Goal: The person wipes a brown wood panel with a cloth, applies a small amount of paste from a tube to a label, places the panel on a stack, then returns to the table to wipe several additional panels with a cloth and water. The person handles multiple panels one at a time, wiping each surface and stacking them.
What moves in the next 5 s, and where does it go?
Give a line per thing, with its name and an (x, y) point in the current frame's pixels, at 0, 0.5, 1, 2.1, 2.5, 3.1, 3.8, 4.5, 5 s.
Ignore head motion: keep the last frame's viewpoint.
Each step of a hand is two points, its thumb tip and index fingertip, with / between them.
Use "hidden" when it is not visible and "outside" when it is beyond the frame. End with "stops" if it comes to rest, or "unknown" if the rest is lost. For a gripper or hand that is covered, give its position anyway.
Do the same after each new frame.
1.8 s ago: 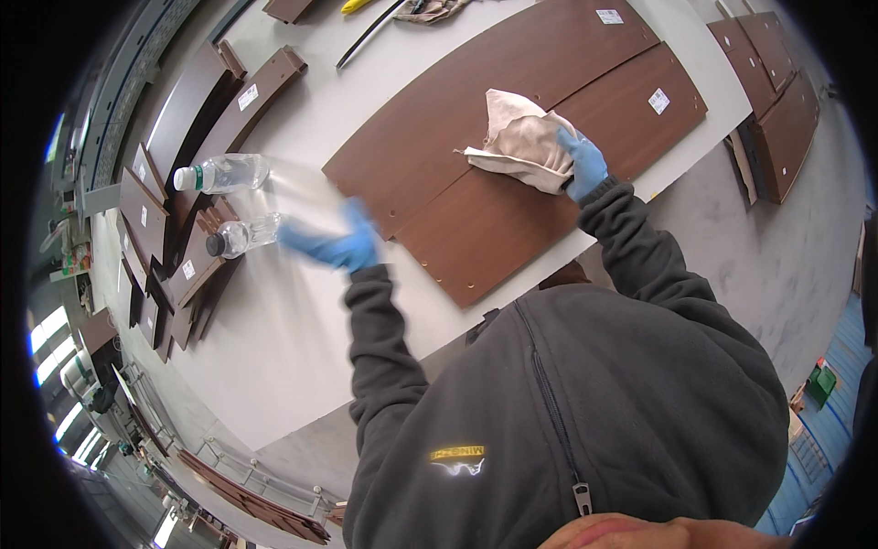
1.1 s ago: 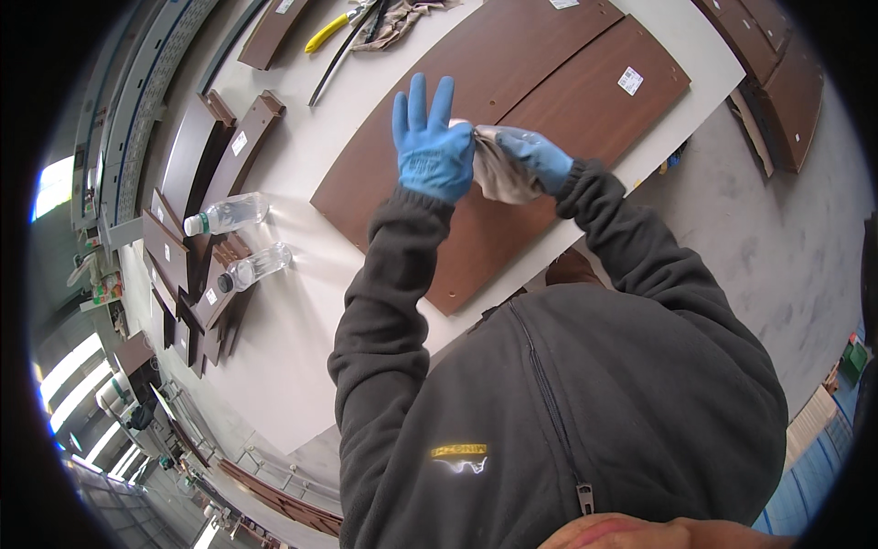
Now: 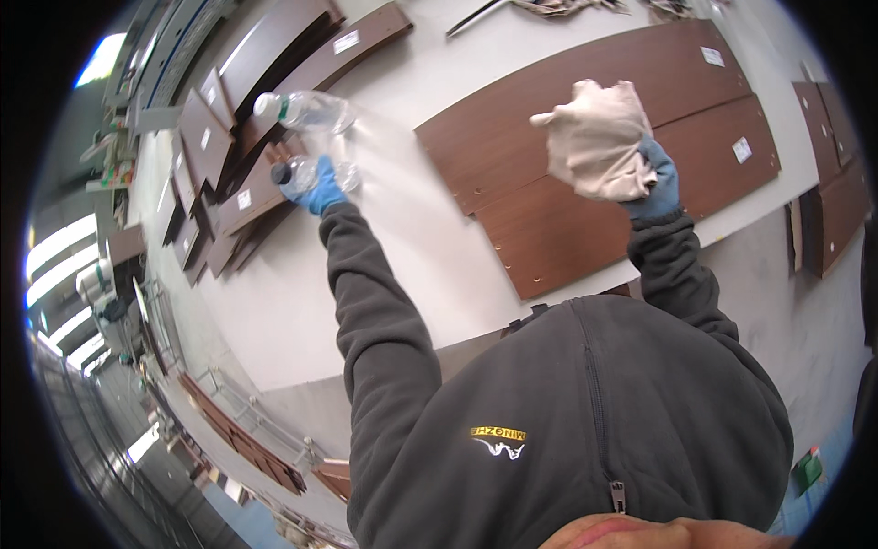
beige cloth: (598, 140) (605, 139) (679, 175) (685, 187) (687, 193) (650, 150) (567, 90) (719, 31) (685, 72)
clear plastic bottle with black cap: (316, 176) (510, 213) (642, 250) (669, 281) (667, 261) (631, 229) (420, 49) (429, 45) (429, 45)
left hand: (311, 158)/(277, 152) (512, 200)/(514, 192) (637, 193)/(656, 241) (649, 218)/(688, 271) (639, 199)/(688, 254) (630, 182)/(640, 208) (436, 45)/(406, 38) (521, 133)/(482, 114) (515, 135)/(476, 118)
right hand: (644, 140)/(620, 128) (641, 139)/(638, 154) (700, 184)/(694, 209) (702, 184)/(703, 210) (701, 185)/(703, 204) (672, 142)/(671, 158) (554, 138)/(553, 101) (693, 25)/(702, 22) (678, 97)/(684, 74)

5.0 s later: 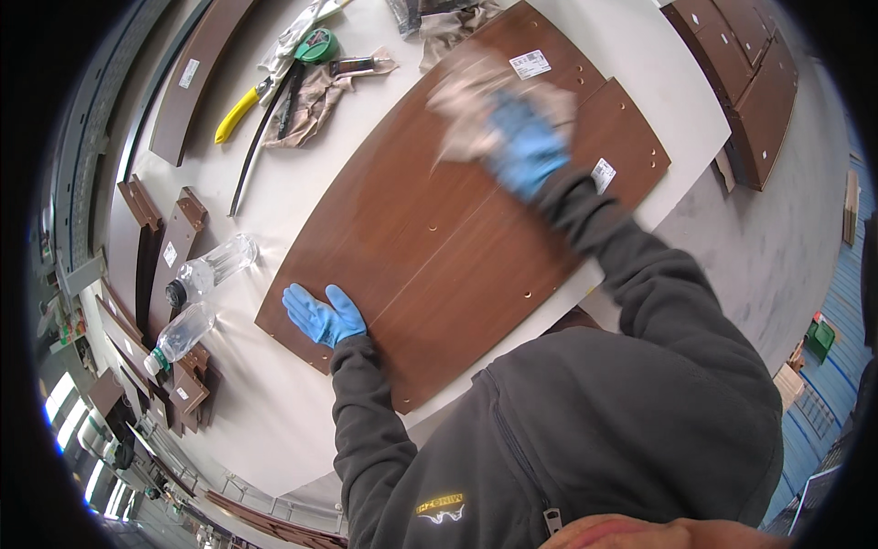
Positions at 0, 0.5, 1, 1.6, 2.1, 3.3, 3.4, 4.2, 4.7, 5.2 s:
beige cloth: (494, 107) (476, 181) (522, 145) (591, 75) (467, 254) (479, 276) (470, 274) (424, 322) (483, 288) (399, 317)
left hand: (334, 285)/(295, 285) (329, 286)/(291, 286) (403, 260)/(350, 254) (433, 253)/(372, 245) (417, 252)/(368, 240) (508, 281)/(448, 256) (536, 283)/(482, 251) (467, 325)/(429, 312) (527, 300)/(496, 281) (462, 297)/(417, 284)
right hand: (492, 148)/(493, 112) (492, 199)/(492, 166) (513, 182)/(516, 148) (587, 103)/(589, 78) (463, 289)/(446, 257) (534, 270)/(532, 245) (539, 232)/(548, 203) (522, 224)/(535, 186) stops

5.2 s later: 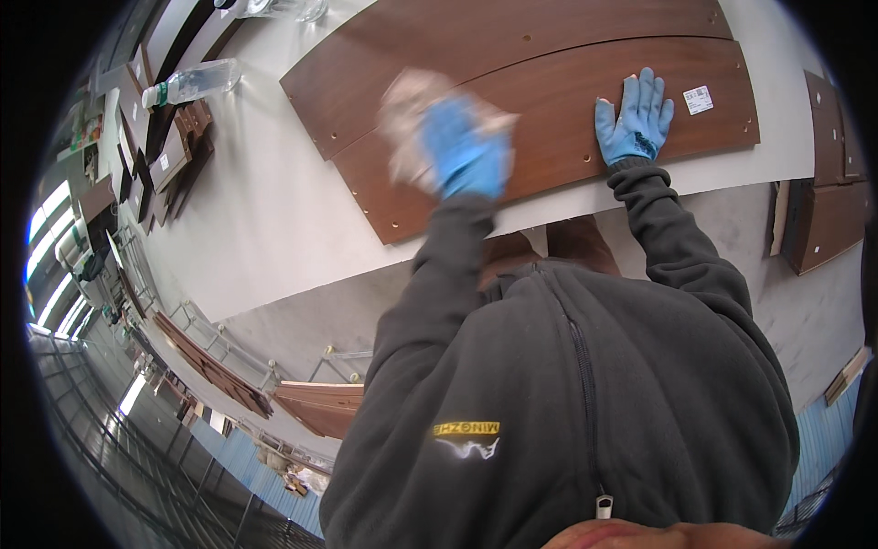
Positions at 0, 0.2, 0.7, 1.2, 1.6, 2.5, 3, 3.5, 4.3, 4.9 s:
beige cloth: (436, 126) (551, 62) (381, 117) (415, 71) (381, 195) (557, 6) (336, 93) (371, 71) (314, 130) (402, 137)
left hand: (512, 137)/(472, 102) (605, 99)/(587, 54) (443, 94)/(418, 80) (469, 72)/(454, 65) (403, 179)/(363, 174) (591, 33)/outside (372, 76)/(332, 71) (412, 57)/(385, 54) (340, 109)/(308, 109) (459, 151)/(426, 119)
right hand: (601, 100)/(630, 77) (613, 100)/(635, 78) (633, 97)/(654, 75) (653, 104)/(666, 80) (654, 101)/(666, 78) (657, 104)/(667, 81) (554, 15)/outside (555, 17)/outside (555, 17)/outside (394, 81)/(398, 67)

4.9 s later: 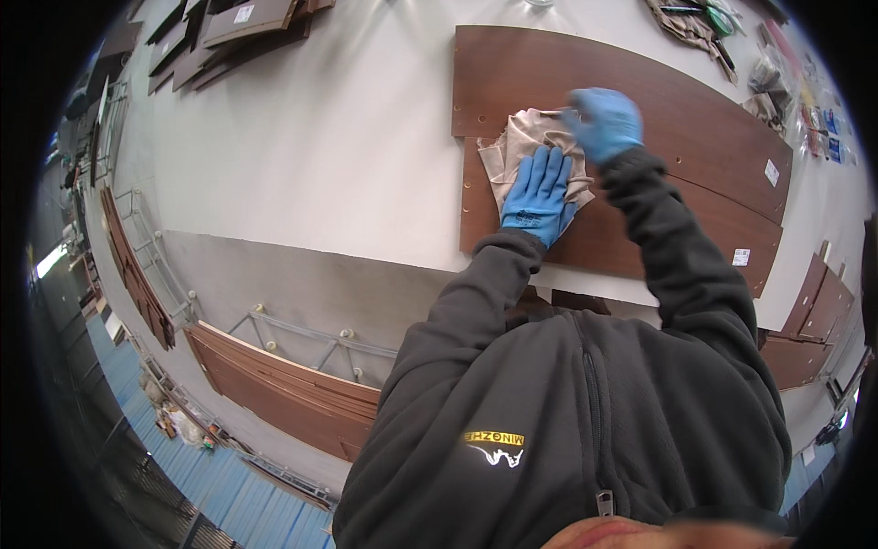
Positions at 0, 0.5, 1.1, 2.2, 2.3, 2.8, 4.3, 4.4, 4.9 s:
beige cloth: (532, 158) (530, 162) (520, 168) (524, 162) (538, 158) (490, 96) (616, 89) (671, 111) (441, 98)
left hand: (574, 201)/(567, 159) (574, 201)/(565, 170) (576, 199)/(569, 168) (579, 200)/(570, 165) (579, 205)/(571, 161) (545, 100)/(524, 81) (648, 111)/(635, 81) (688, 154)/(694, 120) (455, 76)/(439, 68)
right hand: (571, 112)/(582, 104) (477, 119)/(484, 113) (478, 120)/(484, 114) (492, 96)/(496, 95) (616, 78)/(626, 69) (693, 136)/(720, 130) (699, 135)/(720, 127) stops

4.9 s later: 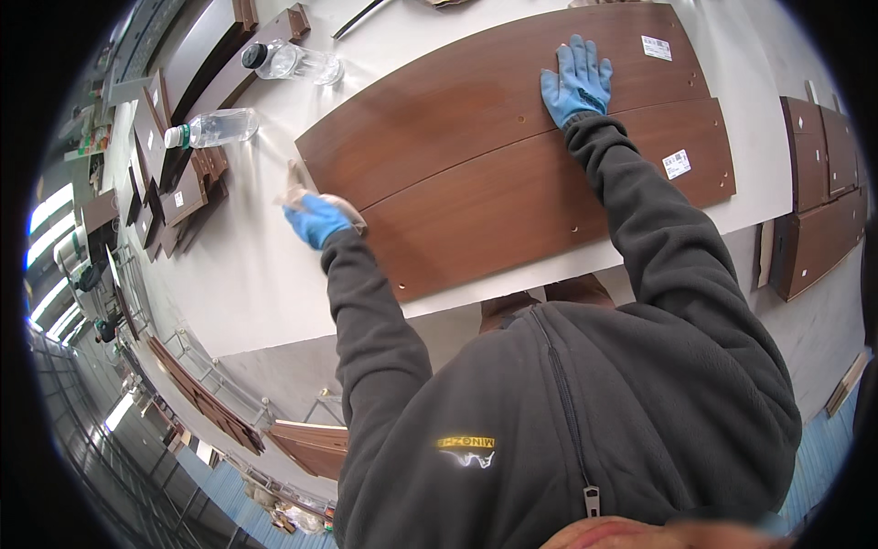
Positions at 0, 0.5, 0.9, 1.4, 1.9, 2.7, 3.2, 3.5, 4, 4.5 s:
beige cloth: (316, 203) (503, 159) (326, 297) (380, 253) (369, 250) (381, 222) (428, 314) (521, 295) (732, 197) (682, 172)
curved brown wood panel: (538, 192) (538, 192) (538, 192) (542, 178) (556, 181) (563, 186) (569, 199) (649, 204) (649, 204) (584, 189)
left hand: (311, 186)/(306, 180) (539, 200)/(519, 170) (312, 291)/(329, 285) (358, 237)/(373, 230) (343, 236)/(360, 234) (364, 206)/(378, 206) (398, 307)/(420, 298) (489, 307)/(483, 280) (725, 202)/(715, 165) (600, 212)/(592, 199)
right hand: (546, 70)/(565, 43) (556, 101)/(567, 70) (577, 99)/(590, 67) (705, 120)/(724, 123) (708, 116)/(715, 126) (689, 118)/(689, 133) (569, 168)/(569, 128) (636, 191)/(643, 146) (752, 188)/(733, 180) (697, 184)/(698, 164)

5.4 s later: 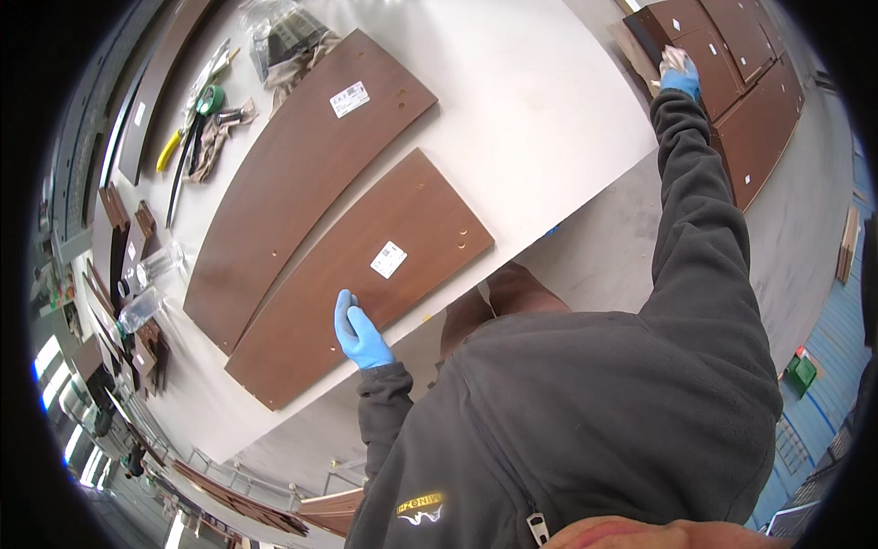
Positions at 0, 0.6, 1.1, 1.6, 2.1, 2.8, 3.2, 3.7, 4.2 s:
beige cloth: (676, 63) (432, 21) stops
curved brown wood panel: (346, 277) (331, 293) (362, 297) (373, 285) (361, 301) (389, 263) (433, 232) (445, 232) (437, 244)
left hand: (352, 307)/(344, 293) (401, 315)/(349, 322) (364, 356)/(369, 356) (368, 341)/(377, 331) (363, 344)/(381, 331) (321, 293)/(270, 279) (356, 240)/(318, 230) (375, 251)/(336, 240) (268, 276)/(290, 273)
right hand: (663, 47)/(666, 37) (379, 273)/(355, 239) (392, 272)/(365, 249) (431, 360)/(409, 360) (424, 301)/(398, 299) (463, 182)/(461, 153) (460, 145)/(474, 123) (452, 132)/(470, 131) (382, 70)/(402, 36)

